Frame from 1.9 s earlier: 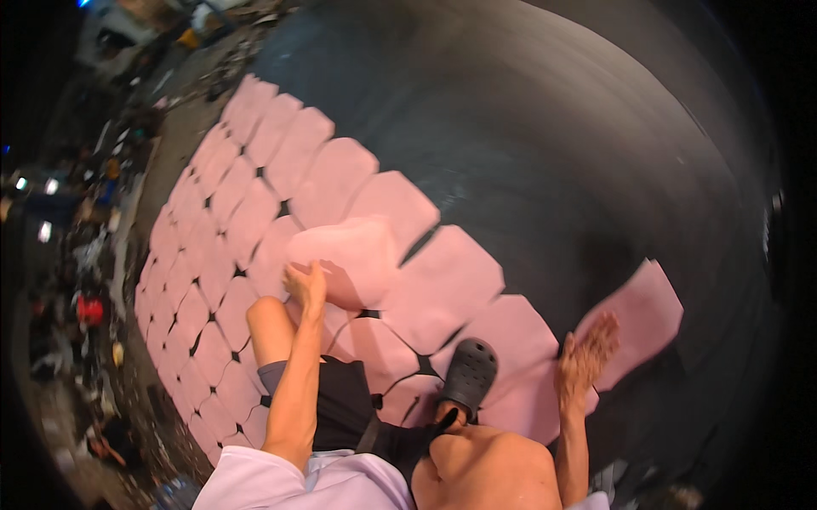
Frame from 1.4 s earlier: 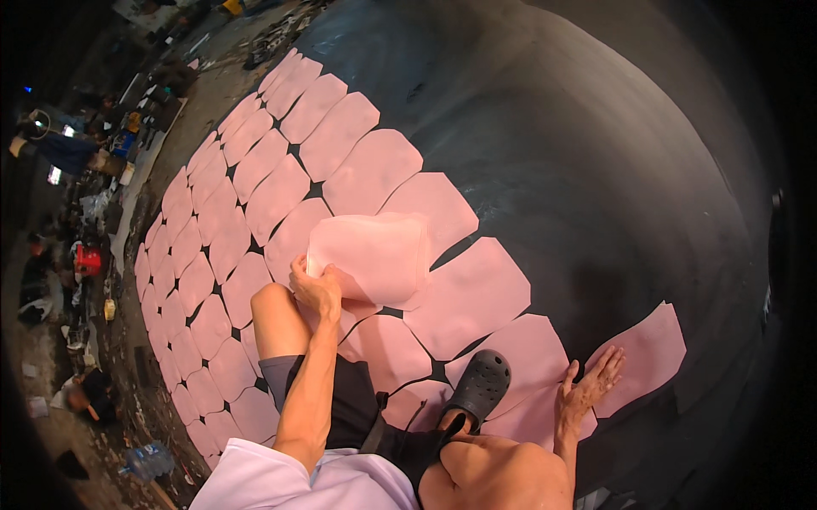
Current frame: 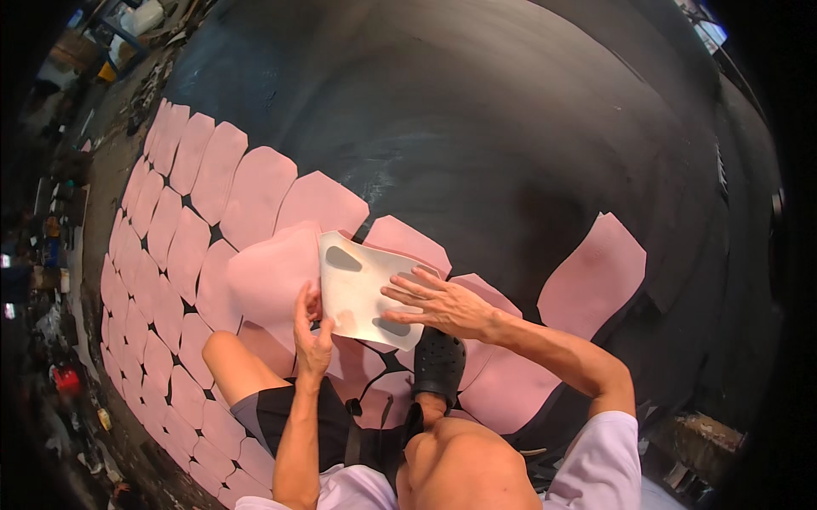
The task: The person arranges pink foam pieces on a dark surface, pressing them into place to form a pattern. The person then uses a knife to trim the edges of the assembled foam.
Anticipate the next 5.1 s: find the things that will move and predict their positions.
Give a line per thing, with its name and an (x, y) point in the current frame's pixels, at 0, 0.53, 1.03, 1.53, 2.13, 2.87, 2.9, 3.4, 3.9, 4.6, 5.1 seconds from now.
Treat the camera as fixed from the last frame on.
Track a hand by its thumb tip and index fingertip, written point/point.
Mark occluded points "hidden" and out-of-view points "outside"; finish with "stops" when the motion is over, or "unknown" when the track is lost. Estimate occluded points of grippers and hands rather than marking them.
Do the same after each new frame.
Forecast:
pink foam piece: (377, 291) (355, 290) (387, 285) (380, 296) (521, 232) (530, 230) stops
pink foam piece: (273, 278) (273, 278) (273, 278) (273, 278) (273, 278) (273, 278) (273, 278) (273, 278) (293, 277) (440, 183) (458, 171)
left hand: (339, 326)/(314, 284) (341, 307)/(333, 281) (349, 319)/(323, 273) (356, 323)/(329, 272) (491, 284)/(481, 270) (503, 293)/(479, 278) (503, 293)/(481, 271) (363, 271)/(329, 249) (270, 295)/(255, 292) (410, 238)/(396, 226) (426, 219)/(400, 214)
right hand: (426, 317)/(386, 310) (400, 321)/(367, 299) (476, 259)/(432, 239) (441, 287)/(406, 291) (559, 190)/(546, 167) (566, 186)/(567, 155) (560, 188)/(564, 153) (503, 232)/(518, 195) (478, 277)/(479, 237) (485, 141)/(469, 109) (492, 138)/(486, 111)

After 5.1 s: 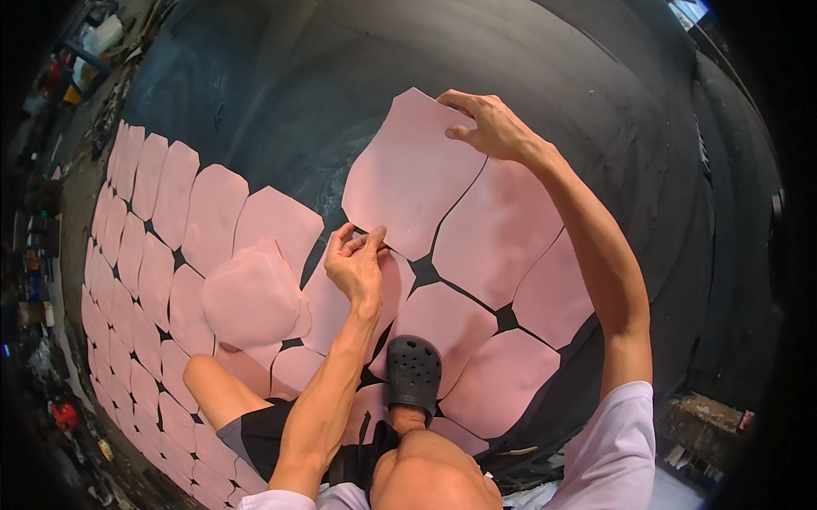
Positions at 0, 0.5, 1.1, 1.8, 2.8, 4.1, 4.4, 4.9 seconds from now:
pink foam piece: (411, 175) (392, 171) stops
pink foam piece: (251, 298) (251, 298) (263, 297) (187, 275) (322, 132) (310, 138) stops
left hand: (383, 227)/(357, 223) (416, 264)/(403, 224) (258, 319)/(229, 323) (211, 346)/(184, 289) (306, 197)/(293, 198) (321, 201)/(300, 175) (287, 251)/(258, 230) (243, 325)/(232, 321)
right hand: (449, 133)/(440, 104) (401, 183)/(383, 149) (409, 228)/(409, 184) (245, 214)/(205, 204) (351, 82)/(349, 72) (331, 114)/(313, 81) (332, 108)/(326, 73) (309, 225)/(292, 184)

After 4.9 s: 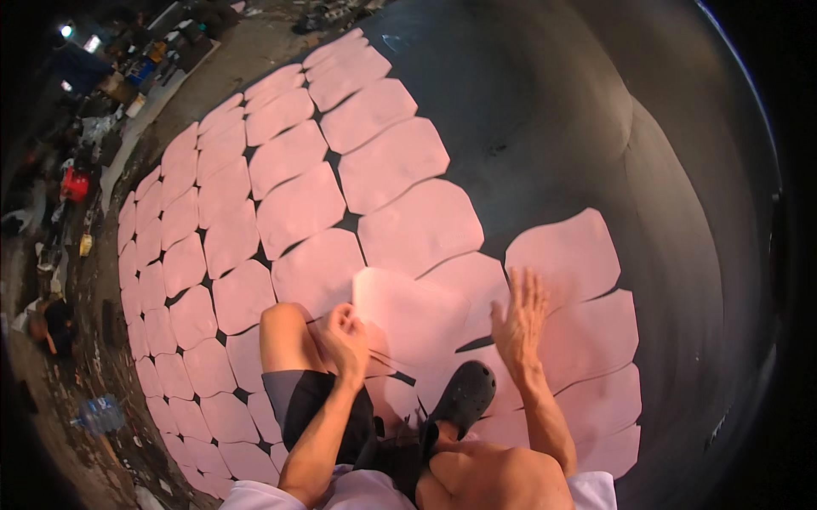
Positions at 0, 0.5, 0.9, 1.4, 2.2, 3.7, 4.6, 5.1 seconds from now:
pink foam piece: (406, 319) (405, 315) (480, 219) (528, 186) stops
pink foam piece: hidden hidden hidden (419, 316) (419, 316) (386, 317) (251, 184) (275, 146)
pink foam piece: hidden hidden hidden hidden hidden (227, 289) (250, 302) (257, 215)
left hand: (364, 324)/(358, 313) (408, 360)/(373, 316) (382, 271)/(418, 250) (484, 224)/(479, 227) (487, 254)/(475, 218) (203, 307)/(211, 299) (257, 314)/(263, 309) (261, 238)/(259, 218)
right hand: (494, 307)/(512, 270) (428, 327)/(402, 317) (579, 194)/(578, 165) (575, 174)/(573, 153) (513, 175)/(515, 148) (439, 320)/(454, 279) (318, 175)/(339, 155) (347, 129)/(347, 131)

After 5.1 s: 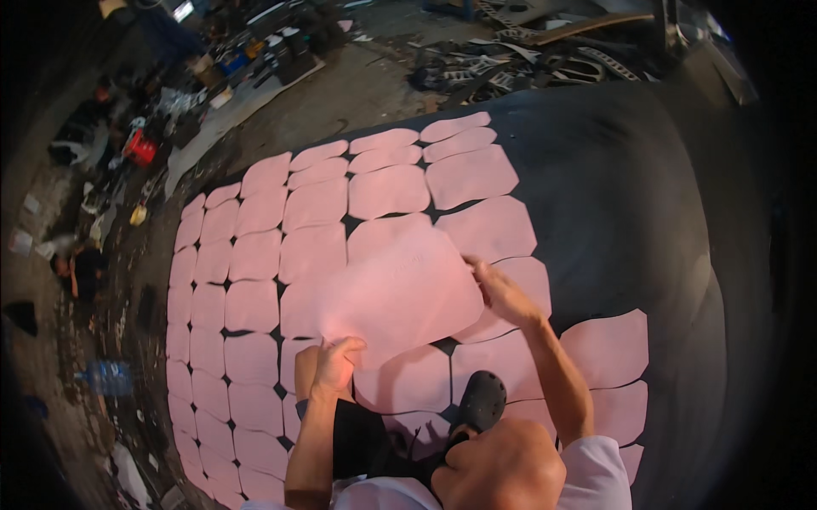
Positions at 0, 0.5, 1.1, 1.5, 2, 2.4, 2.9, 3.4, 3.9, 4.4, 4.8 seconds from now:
pink foam piece: (408, 291) (562, 271) (595, 276) stops
pink foam piece: (351, 312) (437, 282) (437, 282) (437, 282) (437, 282) (426, 285) (486, 293) (569, 211) stops
left hand: (358, 346)/(357, 322) (502, 307)/(495, 296) (549, 304)/(540, 301) (549, 308)/(535, 293) (486, 277)/(479, 250) (401, 270)/(387, 255) (425, 313)/(425, 312) (534, 239)/(521, 234) (540, 239)/(527, 235) (546, 234)/(534, 199) (538, 242)/(527, 212)
right hand: (473, 273)/(464, 262) (591, 270)/(597, 250) (631, 273)/(636, 265) (631, 277)/(638, 263) (591, 271)/(606, 244) (533, 317)/(553, 294) (515, 314)/(518, 295) (604, 213)/(607, 205) (603, 215)/(609, 201) (557, 219)/(560, 193) (576, 208)/(590, 187)

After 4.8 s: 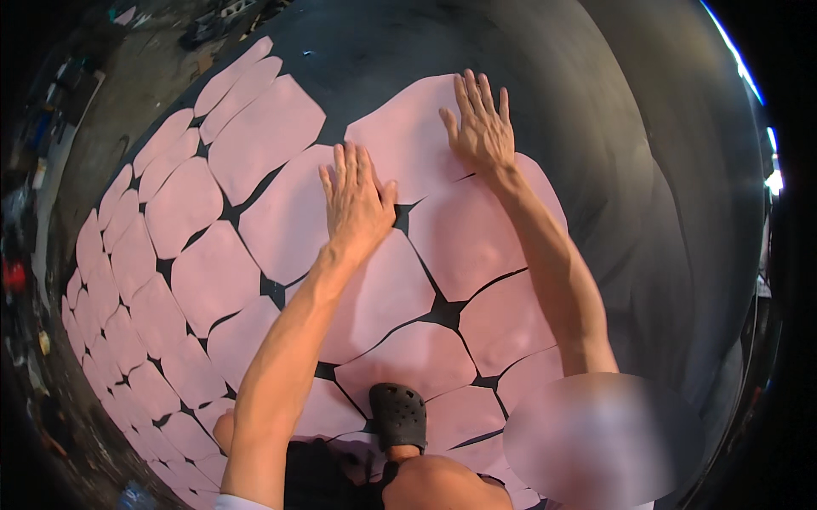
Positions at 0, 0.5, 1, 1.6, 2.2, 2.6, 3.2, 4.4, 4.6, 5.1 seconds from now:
left hand: (396, 184)/(366, 146) (358, 357)/(325, 335) (352, 345)/(302, 336) (377, 321)/(316, 309) outside outside unknown
right hand: (443, 115)/(459, 79) (389, 136)/(406, 92) (488, 172)/(512, 123) (499, 216)/(521, 187) (176, 450)/(209, 384) (171, 350)/(247, 306) unknown

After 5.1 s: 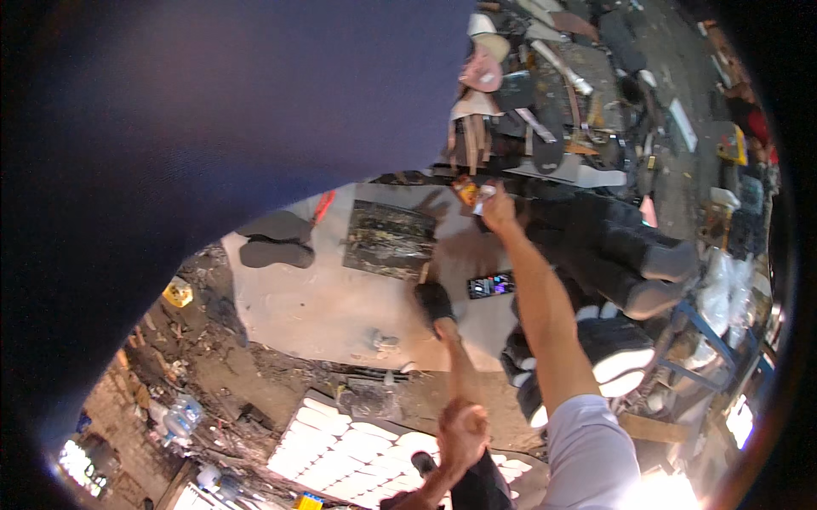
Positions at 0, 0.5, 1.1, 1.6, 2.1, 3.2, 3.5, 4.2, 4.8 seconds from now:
long knife with black handle: hidden (494, 198) (349, 435) (296, 494) hidden (211, 501) (211, 496) (219, 495) outside
left hand: (486, 420)/(478, 406) (489, 425)/(482, 412) (491, 444)/(480, 426) outside outside/(351, 506) outside outside (254, 506)/(255, 503) outside/(274, 509)
right hand: (482, 198)/(488, 191) (477, 196)/(480, 195) (391, 451)/(381, 444) (311, 506)/(320, 503) (265, 423)/(270, 420) (208, 506)/(206, 500) (207, 498)/(206, 495) (212, 496)/(212, 493) outside

